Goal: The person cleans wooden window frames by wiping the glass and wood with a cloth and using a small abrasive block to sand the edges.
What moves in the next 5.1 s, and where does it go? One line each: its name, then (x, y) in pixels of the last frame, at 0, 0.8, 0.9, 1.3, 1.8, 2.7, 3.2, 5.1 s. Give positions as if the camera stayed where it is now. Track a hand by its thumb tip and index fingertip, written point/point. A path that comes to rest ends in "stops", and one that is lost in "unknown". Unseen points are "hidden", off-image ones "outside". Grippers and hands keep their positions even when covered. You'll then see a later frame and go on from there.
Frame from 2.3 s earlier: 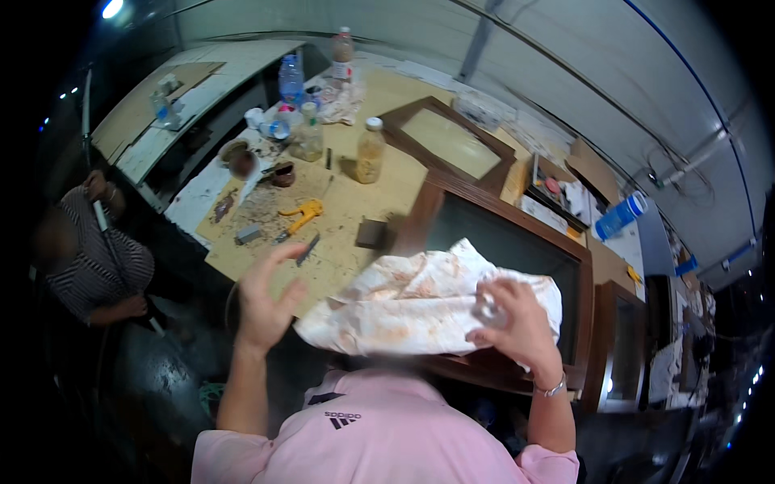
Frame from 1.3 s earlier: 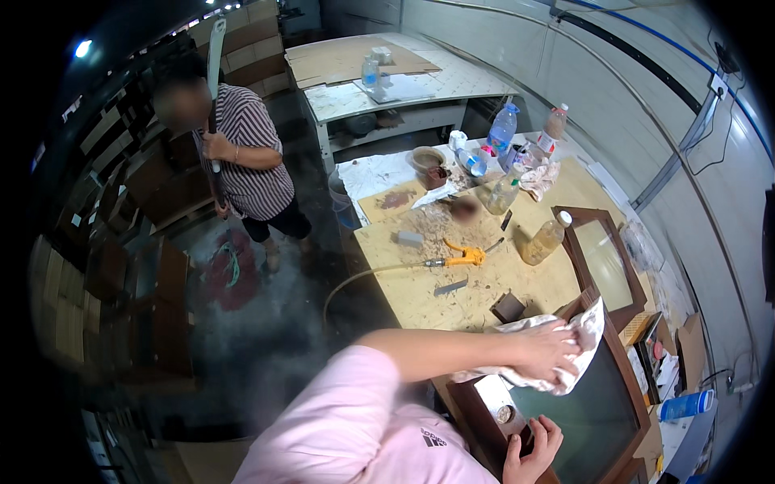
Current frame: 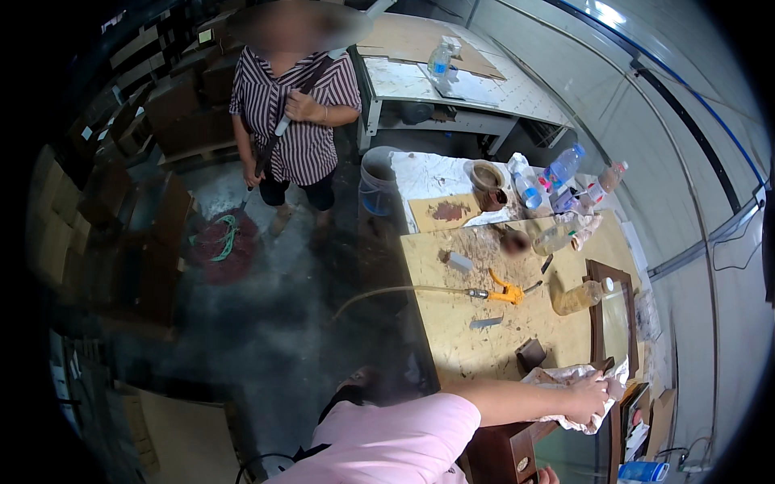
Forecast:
stained white cloth: (579, 394) (575, 406) (573, 406) (574, 404) (561, 404) (578, 372) (553, 399) (587, 421)
left hand: (586, 427)/(596, 419) (588, 438)/(591, 423) (588, 438)/(591, 423) (586, 437)/(589, 422) (584, 432)/(589, 420) (610, 357)/(614, 359) (533, 431)/(549, 434) (572, 462)/(570, 471)
right hand: (534, 476)/(543, 467) (536, 483)/(544, 470) (537, 481)/(544, 472) (532, 480)/(543, 473) (523, 483)/(533, 480) (521, 481)/(533, 478) (528, 483)/outside outside

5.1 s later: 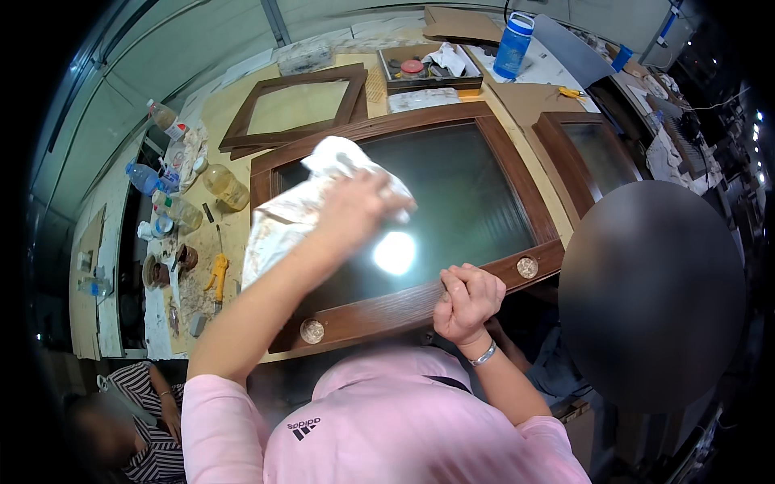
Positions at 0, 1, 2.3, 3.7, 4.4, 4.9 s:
stained white cloth: (312, 203) (356, 154) (404, 205) (284, 220) (381, 157) (346, 165)
left hand: (387, 209)/(408, 206) (429, 141)/(438, 135) (488, 204)/(493, 184) (310, 262)/(325, 251) (461, 144)/(455, 125) (415, 133)/(407, 120)
right hand: (443, 296)/(446, 273) (436, 301)/(438, 276) (418, 303)/(422, 275) (434, 280)/(438, 275) (476, 186)/(495, 161) (495, 180)/(509, 154)

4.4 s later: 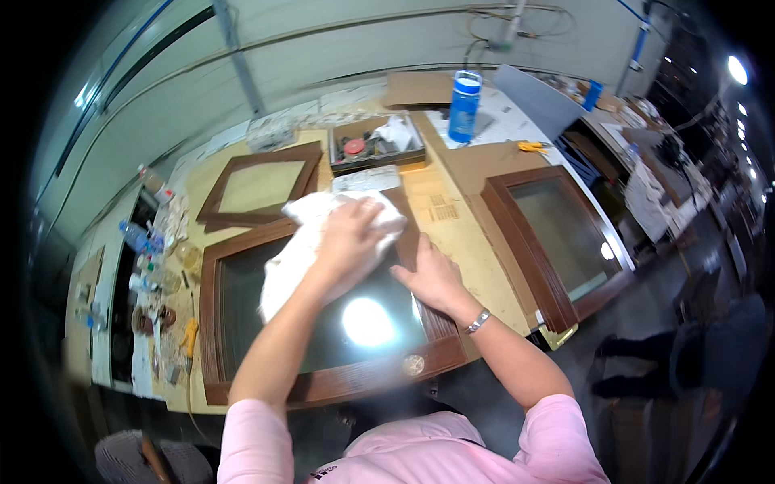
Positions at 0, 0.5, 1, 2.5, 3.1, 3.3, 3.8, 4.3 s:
stained white cloth: (317, 242) (286, 249) (179, 298) (338, 321) stops
yellow air blow gun with hose: (190, 334) (190, 334) hidden (195, 323) (220, 349) (206, 338) (212, 341) (195, 373)
left hand: (379, 232)/(376, 212) (335, 224)/(331, 210) (186, 270)/(189, 257) (204, 342)/(195, 330) (232, 373)/(219, 348) (219, 365)/(208, 354) (221, 365)/(210, 355) (216, 398)/(202, 382)
right hand: (396, 271)/(424, 242) (419, 264)/(440, 233) (422, 261)/(443, 231) (448, 255)/(461, 227) (440, 255)/(458, 226) (438, 255)/(457, 227) (434, 254)/(454, 226) (429, 247)/(439, 213)

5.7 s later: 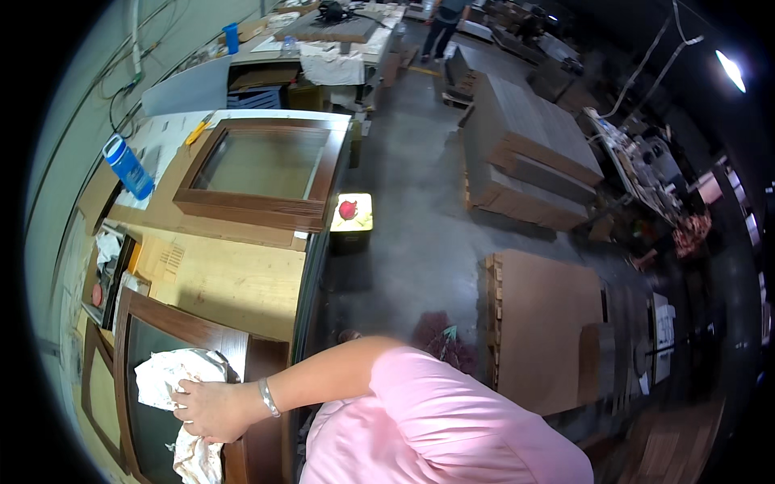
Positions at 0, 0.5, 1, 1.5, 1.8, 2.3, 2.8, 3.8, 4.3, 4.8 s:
left hand: outside (395, 465)/(392, 466) (430, 367)/(432, 366) (442, 356)/(443, 356) (449, 351)/(449, 350) (436, 340)/(437, 339) (444, 334)/(445, 334) (435, 349)/(435, 350) (432, 351)/(433, 353) (442, 348)/(442, 350)
right hand: (212, 444)/(201, 427) (247, 440)/(201, 451) (235, 391)/(196, 421) (211, 402)/(186, 430) (218, 401)/(190, 425) (229, 402)/(196, 426) (231, 405)/(199, 430) (249, 418)/(212, 437) (247, 417)/(212, 437) (242, 411)/(206, 431)

